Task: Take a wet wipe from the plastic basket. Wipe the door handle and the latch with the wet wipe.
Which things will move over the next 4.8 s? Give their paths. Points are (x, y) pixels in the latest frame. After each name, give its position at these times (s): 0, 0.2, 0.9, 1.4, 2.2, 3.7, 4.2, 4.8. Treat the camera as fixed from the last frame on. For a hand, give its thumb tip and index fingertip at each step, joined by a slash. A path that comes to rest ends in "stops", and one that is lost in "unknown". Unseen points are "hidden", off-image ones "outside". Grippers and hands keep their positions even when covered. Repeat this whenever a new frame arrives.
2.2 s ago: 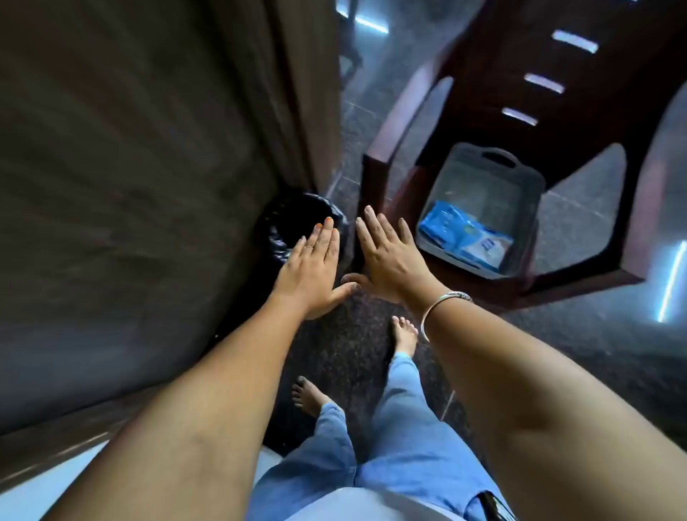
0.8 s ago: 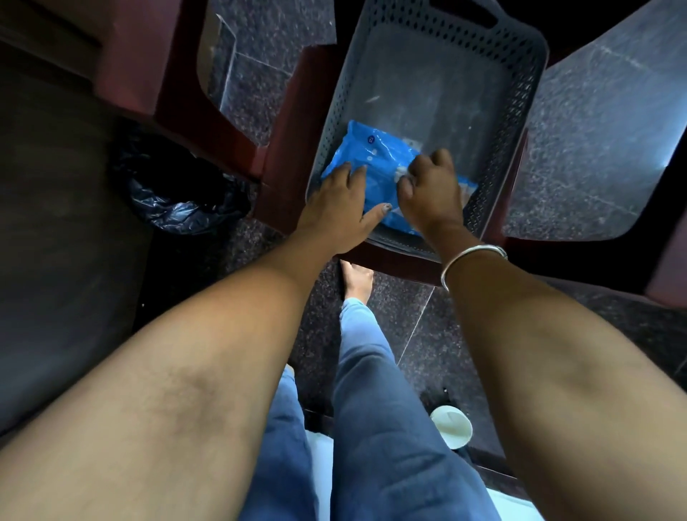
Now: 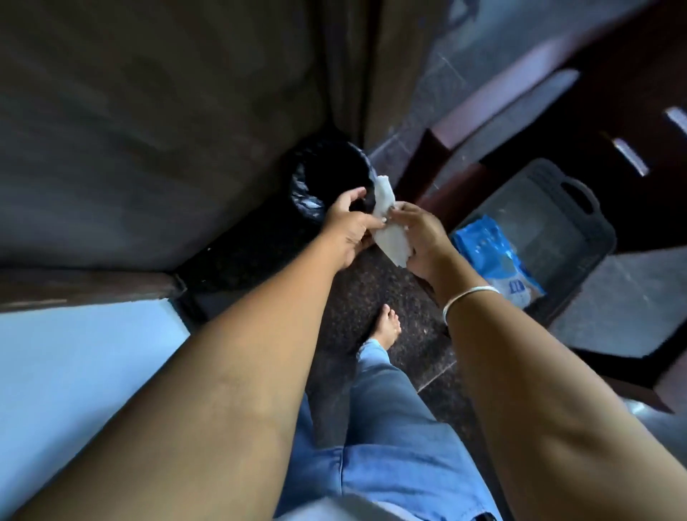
white wet wipe: (390, 223) (265, 209) outside hidden hidden hidden outside hidden
left hand: (384, 225)/(369, 190) (259, 206)/(239, 180) outside outside outside outside outside outside
right hand: (386, 213)/(386, 215) (262, 191)/(258, 200) outside unknown

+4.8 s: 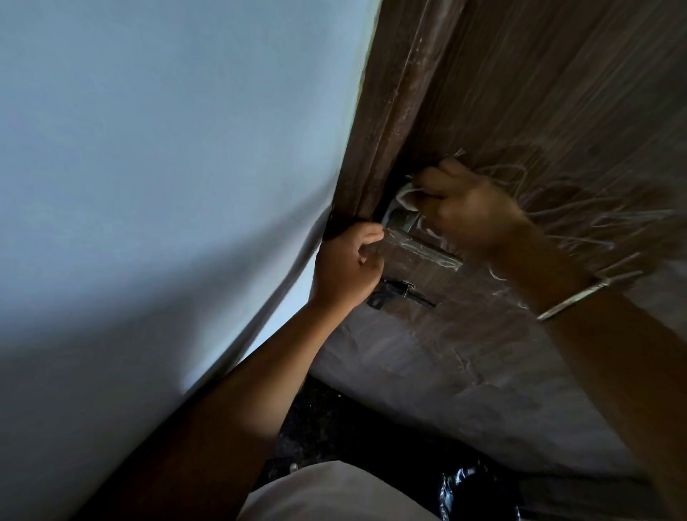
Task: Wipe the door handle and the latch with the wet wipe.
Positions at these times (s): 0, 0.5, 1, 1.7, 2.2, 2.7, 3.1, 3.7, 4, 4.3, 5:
white wet wipe: (407, 197) (396, 205) (476, 257) (406, 220) (392, 221) (386, 226) (383, 230) (393, 223) (402, 237) (399, 231) (425, 246)
left hand: (373, 254)/(382, 227) (375, 256)/(382, 230) (377, 260)/(381, 229) (374, 262)/(381, 229) (377, 259)/(383, 230) (376, 260)/(382, 234) (373, 256)/(374, 241) (370, 254)/(373, 244) (387, 255)/(383, 238) (376, 252)/(383, 235) (381, 260)/(387, 243)
right hand: (429, 200)/(418, 197) (413, 209)/(405, 204) (484, 260)/(488, 246) (422, 206)/(413, 203) (393, 239)/(383, 213) (402, 251)/(384, 229) (393, 254)/(383, 235) (385, 259)/(377, 246) (409, 254)/(400, 247) (397, 263)/(391, 248) (432, 273)/(417, 255)

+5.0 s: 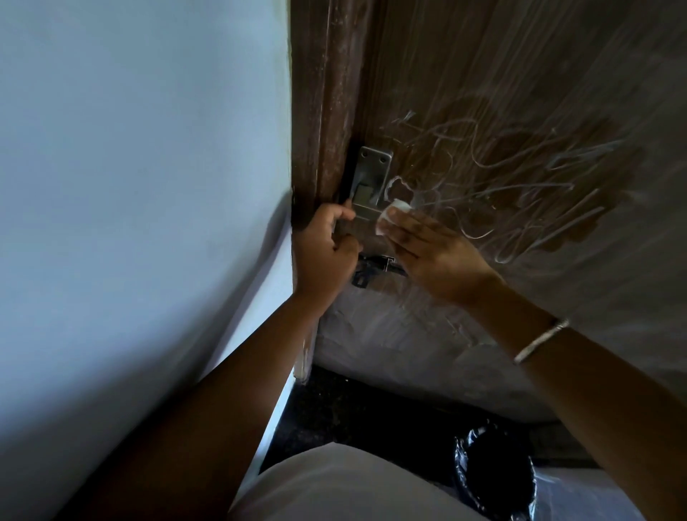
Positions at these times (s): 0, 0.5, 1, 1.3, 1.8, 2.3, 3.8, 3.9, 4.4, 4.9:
white wet wipe: (392, 215) (390, 217) (448, 220) (379, 210) (383, 211) (420, 246) (351, 226) (357, 232) (358, 229) (378, 244)
left hand: (350, 235)/(353, 217) (356, 236)/(359, 222) (361, 230)/(359, 215) (361, 229)/(363, 211) (360, 234)/(361, 214) (359, 236)/(360, 216) (335, 228)/(347, 200) (335, 226)/(344, 202) (334, 225)/(344, 202) (333, 233)/(345, 208)
right hand: (402, 241)/(386, 225) (399, 250)/(383, 229) (469, 236)/(452, 214) (400, 229)/(382, 205) (397, 232)/(379, 210) (431, 250)/(438, 223) (351, 223)/(343, 206) (360, 225)/(354, 207) (361, 226)/(355, 206) (386, 248)/(379, 239)

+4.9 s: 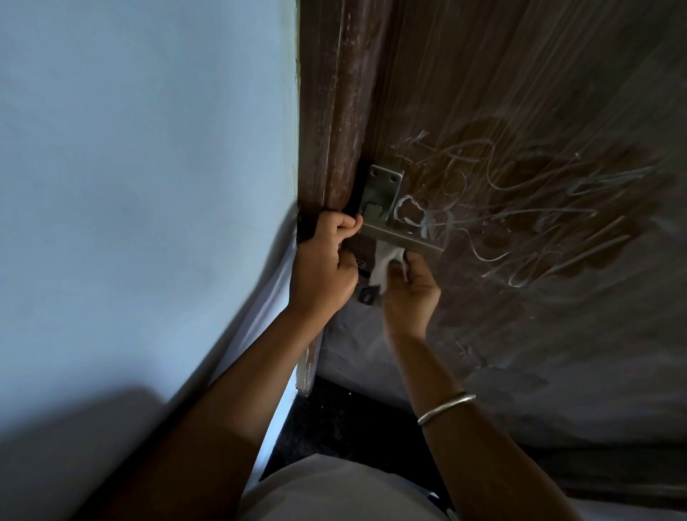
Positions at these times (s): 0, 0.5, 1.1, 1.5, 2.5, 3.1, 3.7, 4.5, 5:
white wet wipe: (386, 263) (367, 250) (378, 254) (364, 252) (361, 223) (365, 239) (382, 267) (385, 157) (373, 173)
left hand: (340, 253)/(353, 227) (344, 252)/(353, 227) (349, 265)/(357, 230) (359, 286)/(352, 227) (369, 330)/(353, 302) (370, 308)/(352, 275) (383, 291)/(368, 260) (403, 243)/(394, 202) (394, 242)/(383, 203)
right hand: (395, 268)/(388, 259) (370, 264)/(373, 241) (384, 253)/(387, 256) (377, 263)/(368, 251) (370, 258)/(367, 223) (367, 275)/(369, 239) (398, 267)/(390, 256) (400, 179)/(396, 152) (387, 203)/(378, 185)

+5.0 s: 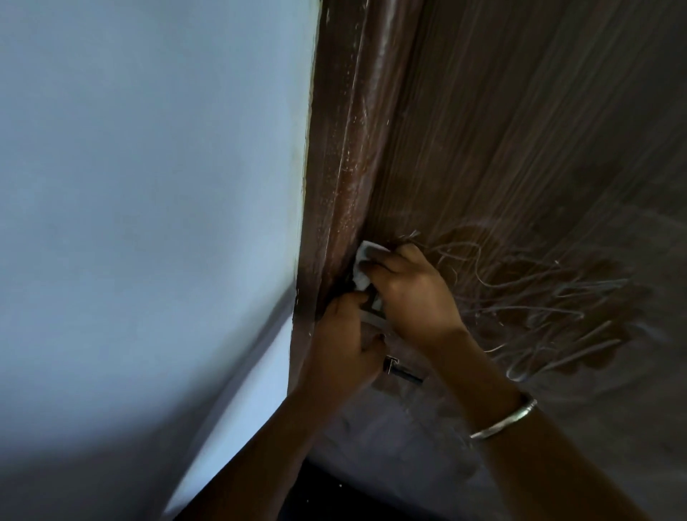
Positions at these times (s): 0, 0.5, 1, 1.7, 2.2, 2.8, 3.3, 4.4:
white wet wipe: (367, 263) (393, 268) (360, 254) (358, 263) (354, 273) (345, 300) (351, 289) (414, 274)
left hand: (385, 331)/(375, 292) (377, 332)/(368, 291) (378, 325)/(368, 274) (378, 321)/(370, 269) (369, 312)/(362, 275) (348, 367)/(345, 300) (351, 347)/(347, 292) (381, 306)/(393, 271)
right hand: (380, 291)/(372, 274) (411, 283)/(398, 263) (381, 279)/(366, 264) (379, 281)/(367, 265) (359, 286)/(358, 276) (362, 299)/(362, 300) (368, 285)/(367, 284) (433, 280)/(439, 272)

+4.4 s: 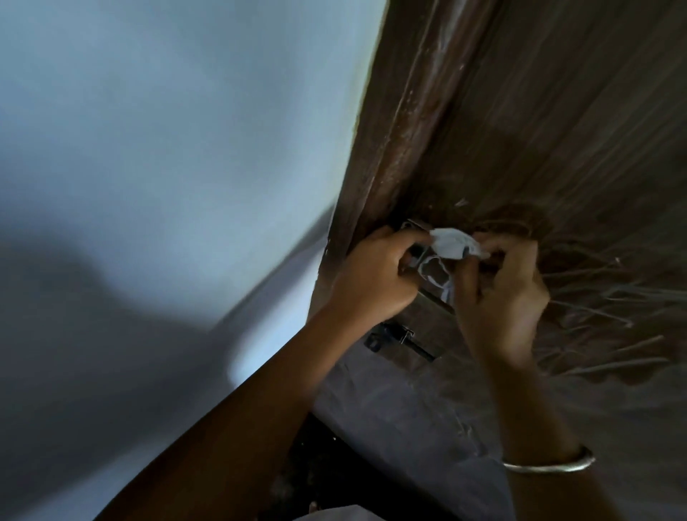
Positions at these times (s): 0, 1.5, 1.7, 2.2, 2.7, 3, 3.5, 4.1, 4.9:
white wet wipe: (454, 244) (512, 241) (499, 209) (564, 270) outside outside (650, 277) (643, 294) outside
left hand: (413, 270)/(433, 238) (433, 272)/(443, 242) (451, 300)/(464, 274) (489, 313)/(510, 294) (519, 325)/(542, 311) (532, 336)/(550, 321) (533, 328)/(553, 317) (462, 294)/(477, 284) (534, 356)/(550, 350)
right hand: (474, 254)/(483, 246) (517, 258)/(524, 238) (507, 231)/(510, 211) (565, 294)/(578, 274) outside outside (659, 296)/(625, 287) (651, 308)/(646, 293) outside

